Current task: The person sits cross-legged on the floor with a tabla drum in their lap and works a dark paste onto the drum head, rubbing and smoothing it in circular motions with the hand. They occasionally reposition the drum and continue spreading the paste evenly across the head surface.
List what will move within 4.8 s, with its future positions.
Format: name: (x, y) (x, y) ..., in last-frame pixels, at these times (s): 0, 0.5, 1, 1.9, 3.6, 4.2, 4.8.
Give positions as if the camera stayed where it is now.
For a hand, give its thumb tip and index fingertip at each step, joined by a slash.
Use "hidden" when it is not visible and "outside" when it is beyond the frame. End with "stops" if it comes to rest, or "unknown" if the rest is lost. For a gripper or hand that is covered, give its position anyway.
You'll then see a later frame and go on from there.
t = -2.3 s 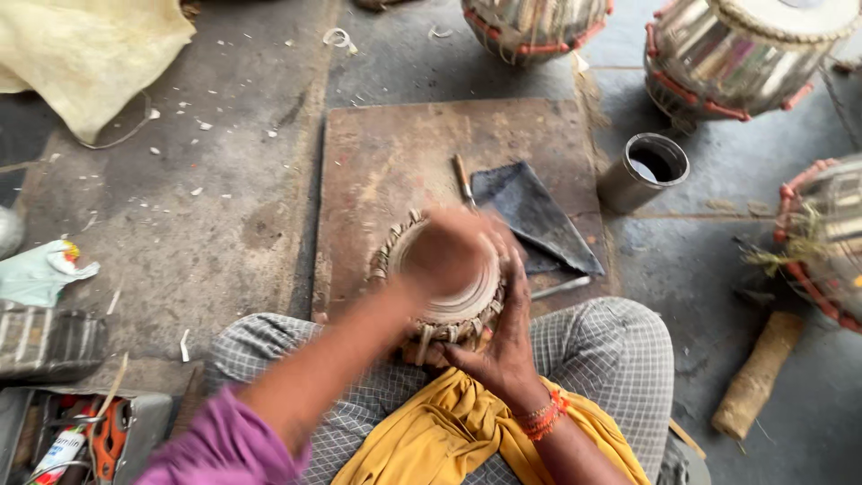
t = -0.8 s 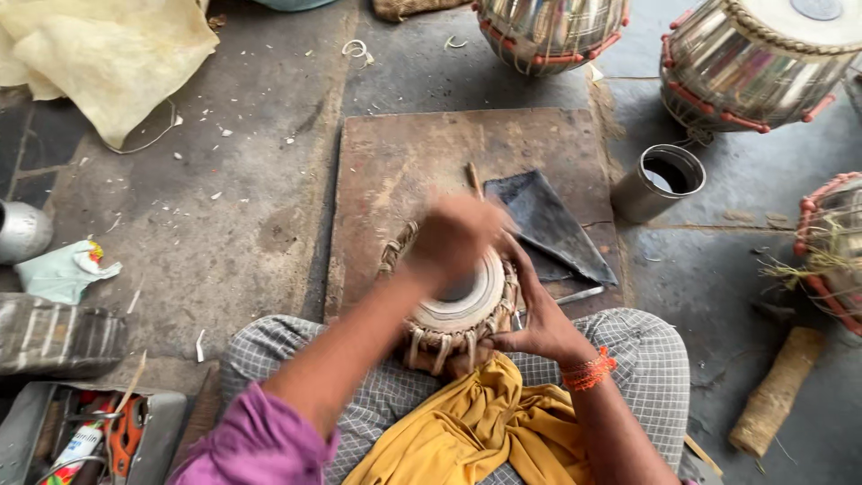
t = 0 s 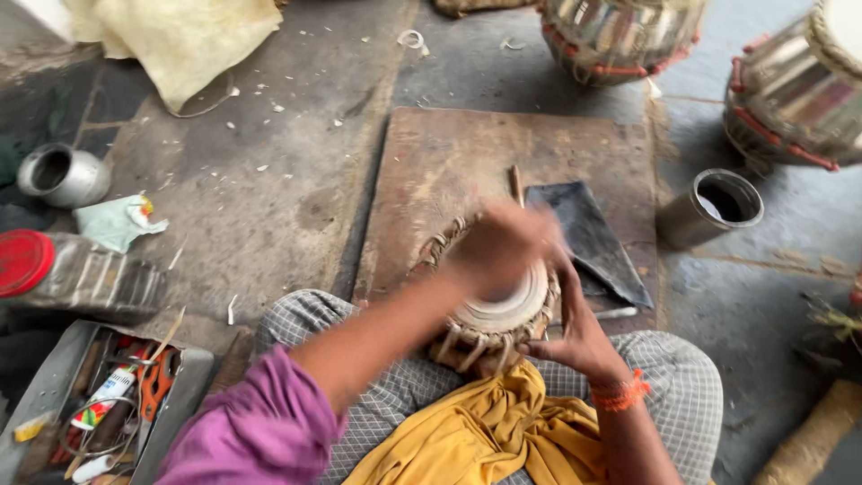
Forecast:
left hand: (550, 226)/(543, 237) (560, 240)/(553, 250) (553, 235)/(548, 243) (538, 222)/(534, 230) (546, 246)/(543, 250) (542, 230)/(539, 233) (528, 224)/(527, 223)
right hand: (522, 348)/(553, 246) (520, 349)/(541, 259) (522, 353)/(552, 249) (516, 352)/(547, 245) (492, 363)/(546, 266) (496, 367)/(559, 262) (524, 318)/(550, 262)

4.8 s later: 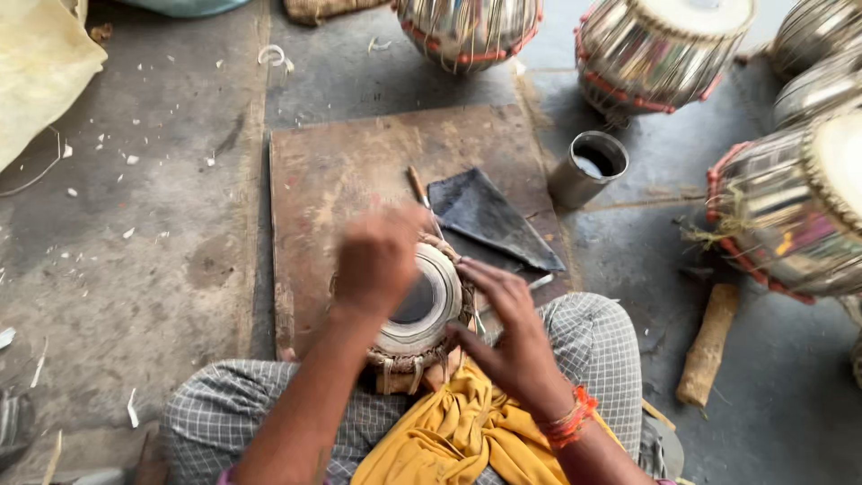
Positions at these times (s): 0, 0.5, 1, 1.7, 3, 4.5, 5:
left hand: (427, 229)/(428, 227) (405, 231)/(415, 222) (393, 216)/(397, 216) (406, 228)/(419, 230) (399, 237)/(410, 242) (400, 238)/(419, 232) (390, 227)/(391, 235)
right hand: (447, 323)/(457, 262) (411, 274)/(427, 265) (391, 310)/(396, 294) (395, 317)/(400, 304) (396, 336)/(393, 317) (396, 319)/(399, 306) (388, 346)/(386, 333)

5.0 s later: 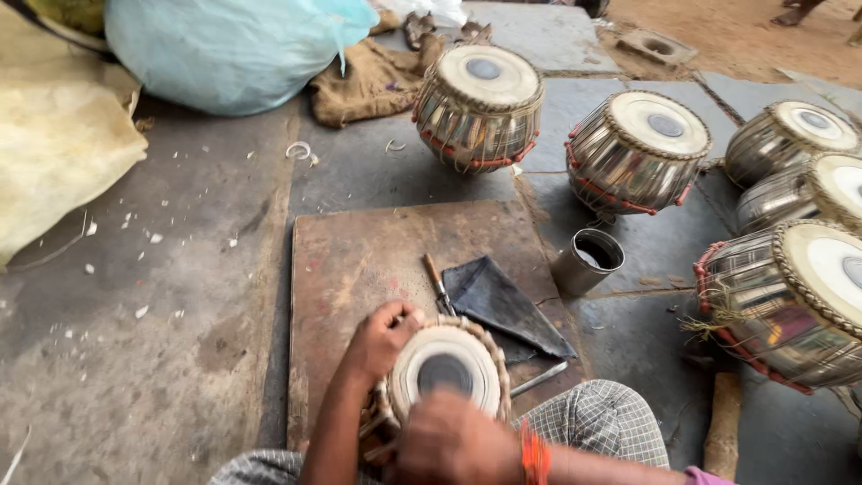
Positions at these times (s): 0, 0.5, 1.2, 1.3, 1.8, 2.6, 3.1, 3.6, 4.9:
small tabla drum with leather straps: (438, 388) (441, 399) (440, 410) (452, 397) (442, 406) (450, 395) (440, 406) (453, 396) (452, 397)
left hand: (418, 317)/(416, 324) (428, 324)/(434, 316) (434, 329)/(443, 317) (432, 328)/(438, 318) (436, 330)/(436, 318) (430, 327)/(425, 328) (436, 333)/(437, 320) (433, 330)/(414, 308) (427, 333)/(413, 325)
right hand: (419, 444)/(419, 430) (441, 368)/(446, 353) (449, 385)/(441, 362) (446, 412)/(434, 387) (451, 403)/(435, 377) (451, 444)/(431, 417) (456, 434)/(438, 386) (441, 423)/(438, 403) (449, 383)/(456, 359)

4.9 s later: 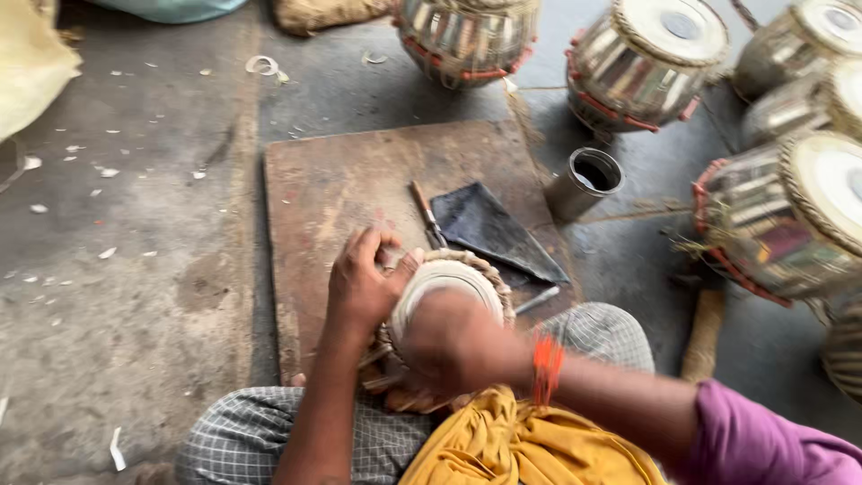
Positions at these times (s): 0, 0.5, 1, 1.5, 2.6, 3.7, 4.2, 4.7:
left hand: (417, 258)/(401, 251) (412, 247)/(399, 252) (425, 252)/(419, 246) (415, 251)/(418, 234) (409, 249)/(389, 249) (421, 256)/(425, 240) (424, 259)/(426, 246) (413, 257)/(395, 250)
right hand: (441, 307)/(448, 283) (445, 306)/(447, 288) (448, 351)/(438, 336) (454, 307)/(450, 287) (448, 299)/(440, 274) (411, 379)/(419, 352) (430, 308)/(433, 295) (422, 349)/(425, 331)

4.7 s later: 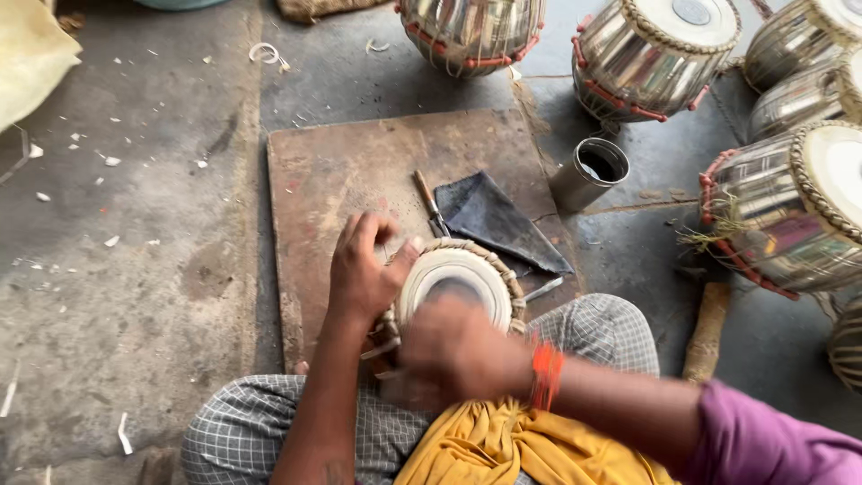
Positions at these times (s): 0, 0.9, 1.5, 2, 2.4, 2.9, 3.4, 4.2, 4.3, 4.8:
small tabla drum with leather straps: (450, 310) (435, 320) (435, 317) (444, 309) (445, 307) (440, 319) (447, 308) (441, 311) (438, 316) (439, 307)
left hand: (418, 244)/(399, 237) (424, 245)/(424, 242) (424, 243)/(427, 233) (410, 237)/(394, 234) (412, 241)/(419, 234) (430, 247)/(431, 237) (417, 237)/(402, 237) (420, 248)/(425, 230) (415, 250)/(424, 232) (406, 240)/(392, 247)
right hand: (426, 335)/(429, 317) (418, 319)/(435, 300) (418, 307)/(428, 294) (426, 328)/(417, 310) (428, 323)/(417, 305) (424, 304)/(435, 286) (413, 372)/(433, 357) (411, 323)/(427, 312) (404, 318)/(424, 308) (430, 290)/(429, 281)

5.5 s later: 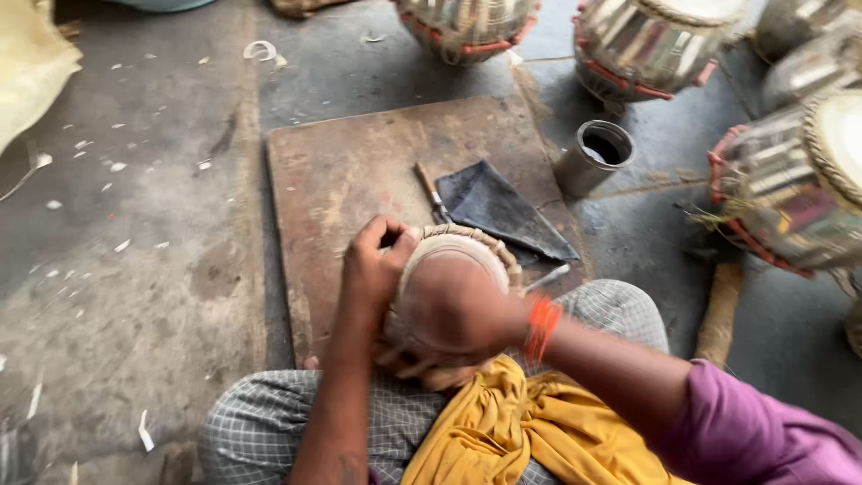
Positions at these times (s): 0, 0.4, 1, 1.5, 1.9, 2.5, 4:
left hand: (415, 231)/(405, 233) (422, 241)/(428, 223) (430, 239)/(424, 218) (414, 232)/(394, 230) (422, 231)/(426, 222) (424, 235)/(427, 232) (415, 234)/(408, 233)
right hand: (439, 318)/(426, 293) (423, 332)/(417, 313) (411, 328)/(437, 314) (417, 318)/(424, 299) (433, 329)/(415, 301) (429, 300)/(415, 287) (417, 333)/(419, 316)

